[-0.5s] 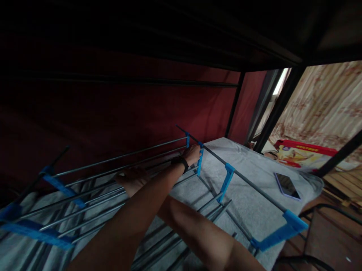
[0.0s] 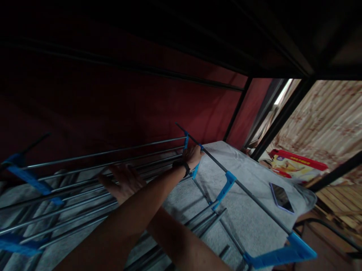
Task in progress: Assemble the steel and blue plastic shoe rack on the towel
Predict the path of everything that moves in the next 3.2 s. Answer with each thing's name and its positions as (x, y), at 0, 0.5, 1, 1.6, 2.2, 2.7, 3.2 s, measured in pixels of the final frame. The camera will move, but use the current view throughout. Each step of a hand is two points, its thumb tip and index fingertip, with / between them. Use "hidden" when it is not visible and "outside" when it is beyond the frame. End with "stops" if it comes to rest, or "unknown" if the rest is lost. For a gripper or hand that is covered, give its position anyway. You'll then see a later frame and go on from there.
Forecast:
steel rod: (119, 184) (109, 189) (113, 187) stops
right hand: (112, 191)/(102, 181) (227, 233)/(216, 221) (215, 152)/(212, 149) (199, 150)/(197, 149) stops

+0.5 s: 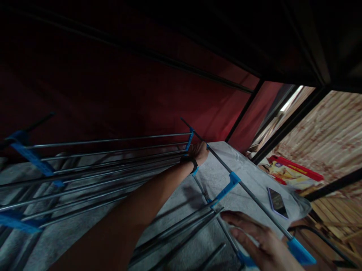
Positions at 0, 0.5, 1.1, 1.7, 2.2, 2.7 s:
right hand: (229, 232)/(218, 220) (219, 152)/(215, 149) (203, 148)/(200, 147) stops

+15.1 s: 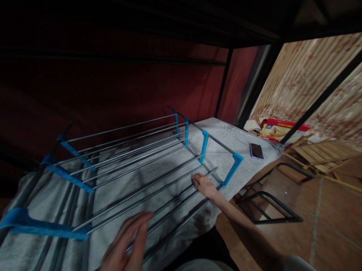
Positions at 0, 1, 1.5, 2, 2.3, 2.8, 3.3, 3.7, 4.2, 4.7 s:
steel and blue plastic shoe rack: (144, 172) (152, 158) (153, 156) (152, 155) (153, 155) (154, 154) (154, 155) (153, 155) (154, 156) (145, 173)
steel rod: (156, 194) (155, 191) (156, 188) (156, 187) (156, 185) (157, 184) (156, 184) (156, 184) (155, 185) (151, 193)
left hand: (145, 224)/(149, 213) (196, 167)/(200, 164) (202, 165)/(199, 164) (200, 164)/(201, 165) (202, 164)/(199, 165) (202, 164)/(200, 166) (201, 163)/(199, 165) (201, 164)/(199, 164) (201, 163)/(200, 162) (202, 179)/(201, 176)
right hand: (195, 179)/(193, 181) (205, 167)/(202, 162) stops

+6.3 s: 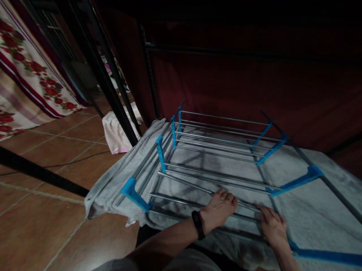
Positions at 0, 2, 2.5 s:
steel rod: (212, 193) (228, 194) (228, 188)
left hand: (229, 205)/(235, 201) (194, 197)/(201, 192) (206, 189)/(213, 185)
right hand: (263, 215)/(257, 207) (253, 189)/(241, 176) (263, 186)/(251, 175)

